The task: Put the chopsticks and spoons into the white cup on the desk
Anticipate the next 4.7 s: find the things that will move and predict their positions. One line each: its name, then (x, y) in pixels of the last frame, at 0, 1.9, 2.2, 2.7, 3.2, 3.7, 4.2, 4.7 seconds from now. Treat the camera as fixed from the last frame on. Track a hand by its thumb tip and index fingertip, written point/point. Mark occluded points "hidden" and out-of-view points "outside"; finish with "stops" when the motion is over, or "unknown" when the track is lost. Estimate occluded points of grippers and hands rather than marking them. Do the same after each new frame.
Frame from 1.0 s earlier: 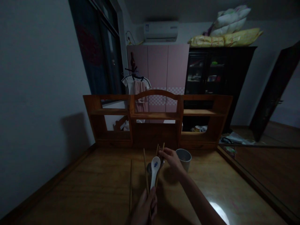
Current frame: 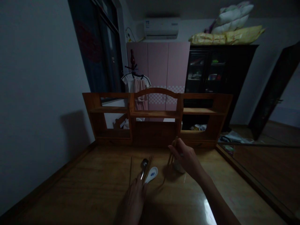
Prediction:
bunch of wooden chopsticks: (169, 162) (174, 171) stops
left hand: (144, 184)/(145, 174) (134, 172)/(133, 172) (160, 172)/(161, 168) (173, 177)/(174, 174) (176, 179)/(174, 178) (178, 180)/(177, 178) (177, 180)/(179, 178) (177, 177)/(179, 181)
right hand: (172, 147)/(175, 149) (175, 165)/(177, 169) (174, 166)/(174, 169) (174, 168)/(173, 171) (176, 169)/(177, 172) (176, 171)/(179, 173) (174, 171)/(177, 175) (174, 167)/(175, 173)

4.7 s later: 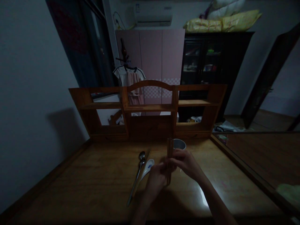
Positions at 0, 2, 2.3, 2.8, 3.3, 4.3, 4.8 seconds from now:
bunch of wooden chopsticks: (169, 161) (140, 166) (161, 166) (175, 166) (174, 168) stops
left hand: (172, 167)/(175, 171) (148, 171)/(148, 168) (168, 173)/(167, 168) (181, 174)/(183, 169) (178, 174)/(183, 170) (181, 181)/(180, 172) (178, 184)/(181, 186)

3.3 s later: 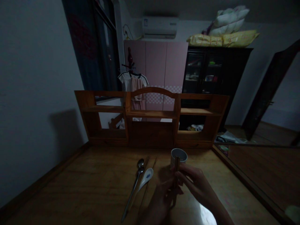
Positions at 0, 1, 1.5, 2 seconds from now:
bunch of wooden chopsticks: (176, 180) (178, 180) (177, 181) (193, 135)
left hand: (179, 188)/(185, 183) (182, 195)/(181, 185) (178, 198)/(181, 202) unknown
right hand: (178, 174)/(176, 177) (179, 173)/(174, 171) (177, 176)/(175, 177) (192, 134)/(192, 134)

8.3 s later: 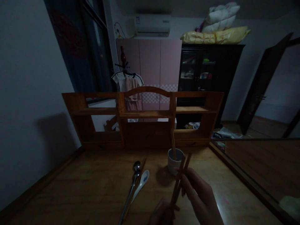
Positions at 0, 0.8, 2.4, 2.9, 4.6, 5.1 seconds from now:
pair of wooden chopsticks: (180, 181) (178, 188) (183, 188) (181, 189) stops
left hand: (170, 202)/(178, 210) (177, 210)/(182, 213) unknown
right hand: (182, 177)/(177, 170) (180, 182)/(176, 175) (192, 188)/(181, 176) (183, 185)/(179, 180) (180, 190)/(176, 191) unknown

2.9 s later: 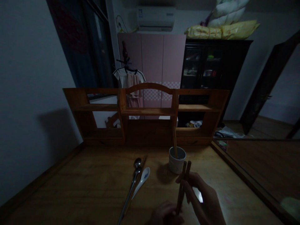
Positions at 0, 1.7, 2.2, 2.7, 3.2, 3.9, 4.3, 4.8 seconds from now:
pair of wooden chopsticks: (182, 188) (181, 190) (181, 188) (181, 186) (179, 185) (178, 182) (175, 180) (192, 133)
right hand: (185, 185)/(181, 179) (182, 190)/(178, 191) unknown

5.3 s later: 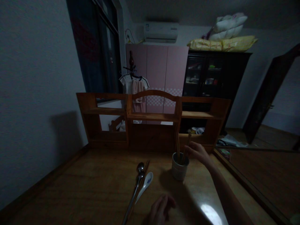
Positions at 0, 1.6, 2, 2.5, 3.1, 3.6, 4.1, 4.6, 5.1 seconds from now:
long metal spoon: (135, 193) (135, 193) (135, 193) (140, 182) (138, 183) (137, 184) (137, 182) (138, 178) (136, 188)
pair of wooden chopsticks: (140, 185) (140, 185) (140, 185) (142, 182) (142, 182) (142, 182) (142, 181) (140, 178) (140, 176)
left hand: (167, 194)/(171, 200) (153, 195)/(152, 196) (136, 192)/(138, 193) (134, 196)/(137, 197) (136, 192)/(137, 190) (136, 192)/(136, 194) (138, 191)/(138, 194) (135, 187)/(133, 186) (134, 185)/(135, 186)
right hand: (185, 146)/(188, 150) (182, 192)/(180, 201) (182, 191)/(181, 203) (181, 192)/(182, 207) (181, 193)/(182, 208) stops

